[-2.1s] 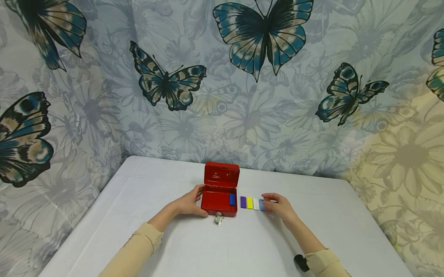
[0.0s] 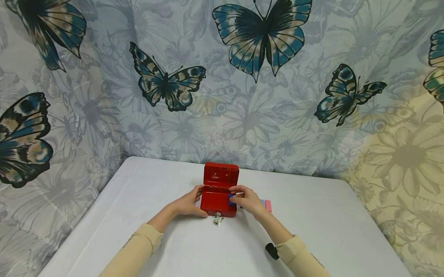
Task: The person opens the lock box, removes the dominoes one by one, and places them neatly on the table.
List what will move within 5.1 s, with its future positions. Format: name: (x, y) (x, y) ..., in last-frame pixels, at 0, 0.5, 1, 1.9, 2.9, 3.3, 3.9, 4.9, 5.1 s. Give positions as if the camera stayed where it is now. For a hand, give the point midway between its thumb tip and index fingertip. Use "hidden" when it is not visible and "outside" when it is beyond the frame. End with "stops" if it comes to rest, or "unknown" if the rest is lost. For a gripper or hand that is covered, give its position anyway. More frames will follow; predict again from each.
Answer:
dark blue domino: (232, 200) hidden hidden hidden (225, 198) (224, 199) (219, 200) (214, 200) (214, 200)
right hand: (236, 195) (232, 197) (229, 200) (227, 202) (228, 200) (229, 201) (226, 201) (220, 201) (218, 202)

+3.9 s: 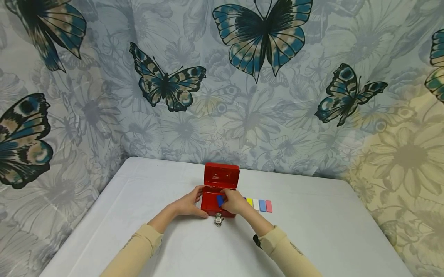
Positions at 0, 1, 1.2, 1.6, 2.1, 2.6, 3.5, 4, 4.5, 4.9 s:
right hand: (227, 201) (220, 202) (219, 202) (218, 202) (218, 203) (217, 202) (218, 201) (222, 200) (226, 199) (232, 198)

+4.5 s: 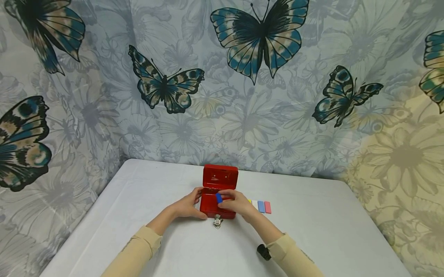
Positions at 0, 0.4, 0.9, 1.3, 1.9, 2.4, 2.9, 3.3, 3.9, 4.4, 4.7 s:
dark blue domino: (219, 199) (225, 198) (232, 198) (240, 198) (248, 198) (259, 200) (270, 201) (274, 202) (275, 205) stops
right hand: (225, 200) (230, 199) (238, 198) (246, 199) (254, 200) (265, 201) (276, 202) (280, 204) (281, 207) stops

